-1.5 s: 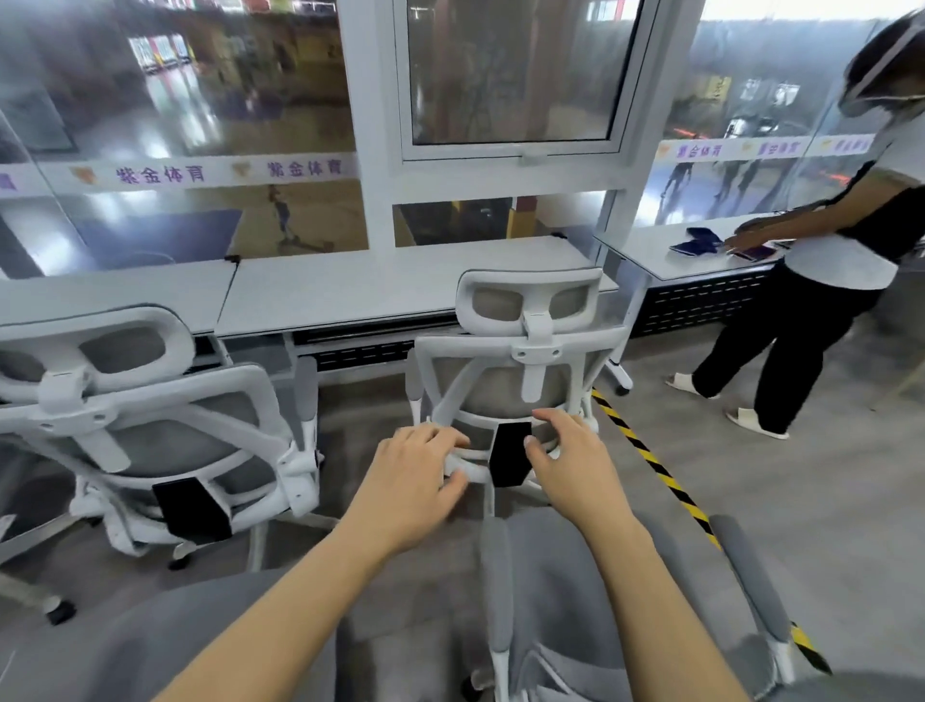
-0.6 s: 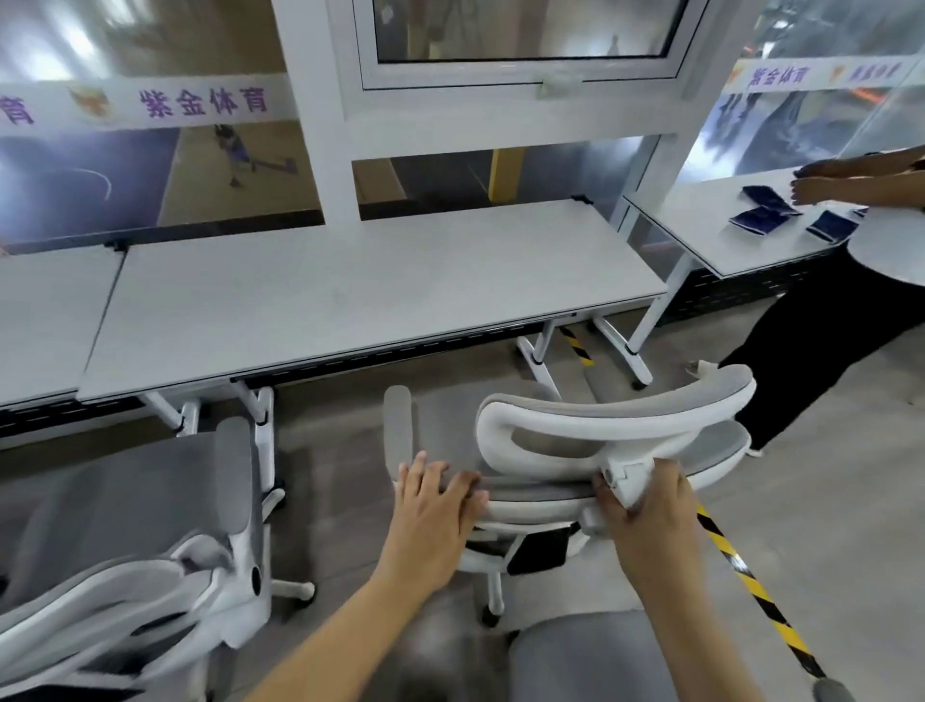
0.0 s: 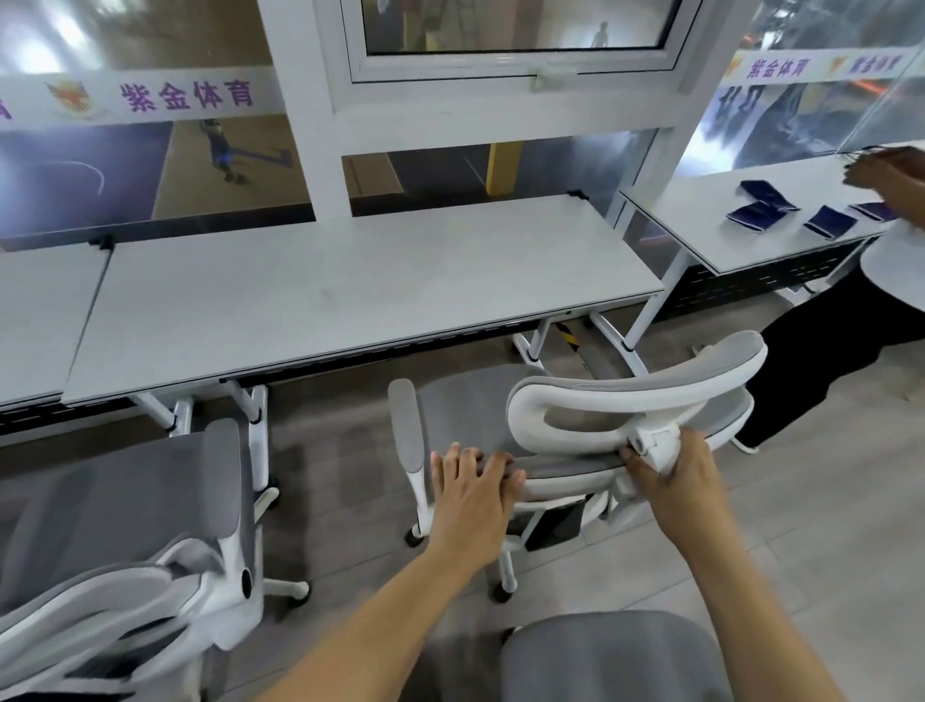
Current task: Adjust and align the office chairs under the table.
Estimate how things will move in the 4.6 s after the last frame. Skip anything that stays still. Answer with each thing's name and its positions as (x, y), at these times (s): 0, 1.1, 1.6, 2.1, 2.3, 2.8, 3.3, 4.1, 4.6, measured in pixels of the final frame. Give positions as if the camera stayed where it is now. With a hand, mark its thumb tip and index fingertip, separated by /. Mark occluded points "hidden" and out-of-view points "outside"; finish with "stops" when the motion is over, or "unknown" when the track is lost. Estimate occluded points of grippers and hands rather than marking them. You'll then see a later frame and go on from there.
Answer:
white and grey office chair: (567, 460) (544, 470) (542, 465) (550, 463) (553, 461) (554, 461) (556, 469) stops
white and grey office chair: (123, 572) (8, 632) (56, 622) (61, 606) (65, 603) (67, 603) (79, 587) stops
left hand: (518, 473)/(509, 462) (41, 657)/(10, 642) (112, 626)/(91, 611) (119, 609)/(99, 590) (125, 600)/(105, 584) (122, 614)/(109, 577) outside outside unknown
right hand: (626, 445)/(661, 445) (482, 498)/(507, 477) (475, 491)/(502, 477) (475, 496)/(499, 476) (474, 494)/(498, 475) (487, 497)/(496, 471) (474, 583)/(473, 537) outside unknown

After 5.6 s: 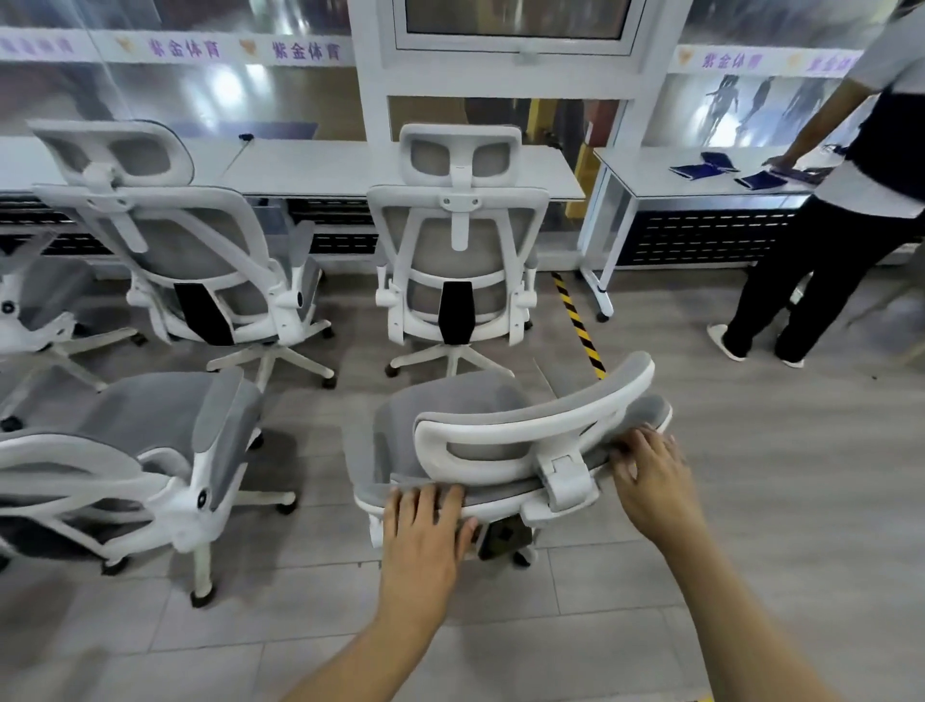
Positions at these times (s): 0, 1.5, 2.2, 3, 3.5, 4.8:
white and grey office chair: (499, 470) (502, 472) (411, 528) (518, 451) stops
white and grey office chair: (123, 470) (123, 470) (123, 470) (123, 470) (101, 472) (151, 472)
left hand: (465, 524)/(451, 499) (426, 477)/(418, 457) (204, 561)/(217, 541) outside outside outside
right hand: (615, 457)/(615, 458) (572, 461)/(590, 453) (395, 524)/(395, 498) outside outside outside

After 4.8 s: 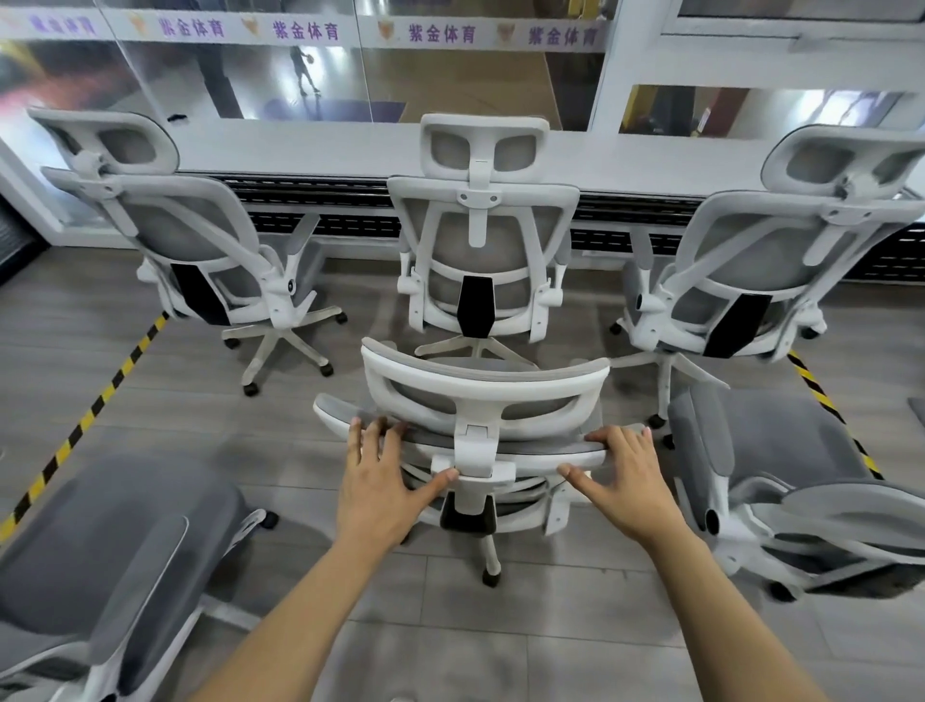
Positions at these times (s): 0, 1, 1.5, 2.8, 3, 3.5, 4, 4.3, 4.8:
white and grey office chair: (474, 463) (479, 451) (479, 451) (479, 451) (479, 451) (479, 451) (479, 451) (479, 451) (502, 451)
white and grey office chair: (108, 579) (108, 579) (108, 579) (13, 626) (20, 611) (55, 493) (51, 463) (6, 458) outside
left hand: (451, 469)/(400, 426) (72, 689)/(90, 640) outside outside outside outside outside outside outside
right hand: (565, 466)/(589, 447) (283, 579)/(276, 545) outside outside outside outside outside outside (207, 456)/(231, 427)

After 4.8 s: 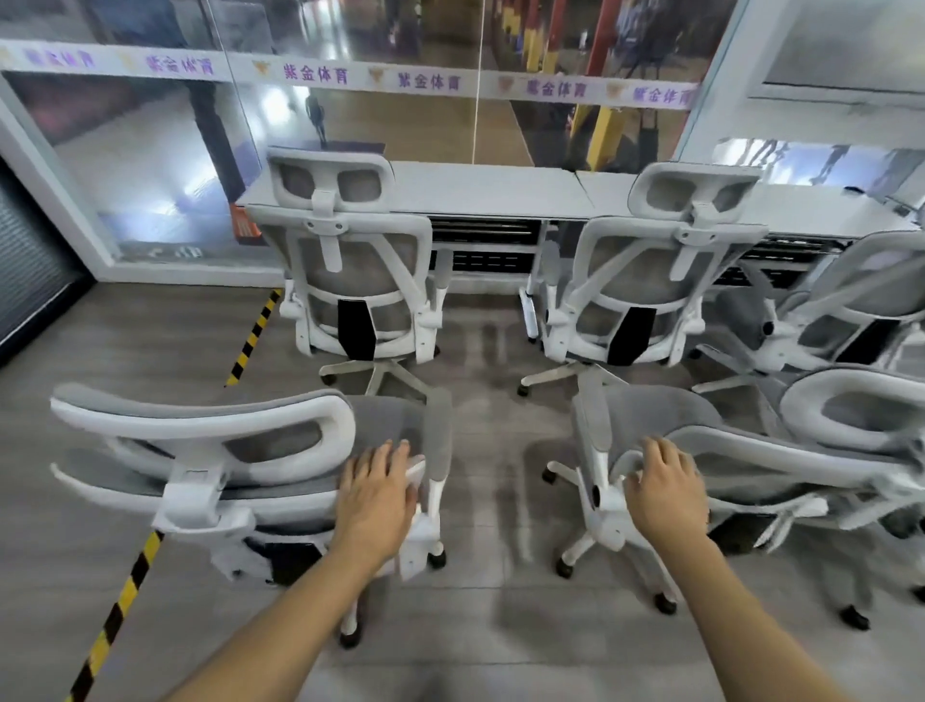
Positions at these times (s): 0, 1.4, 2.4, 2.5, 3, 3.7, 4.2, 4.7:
white and grey office chair: (730, 470) (731, 476) (713, 469) (712, 468) (723, 475) (703, 471) (680, 478) (680, 465)
white and grey office chair: (275, 492) (306, 466) (301, 460) (295, 461) (294, 468) (345, 473) stops
left hand: (414, 481)/(404, 448) (434, 437)/(426, 425) (434, 422)/(425, 411) (430, 423)/(420, 412) (428, 428)/(417, 409) (775, 458)/(766, 429) (805, 483)/(789, 440) outside
right hand: (643, 483)/(654, 453) (688, 433)/(698, 430) (694, 436)/(705, 430) (691, 436)/(702, 429) (696, 438)/(703, 418) outside outside outside

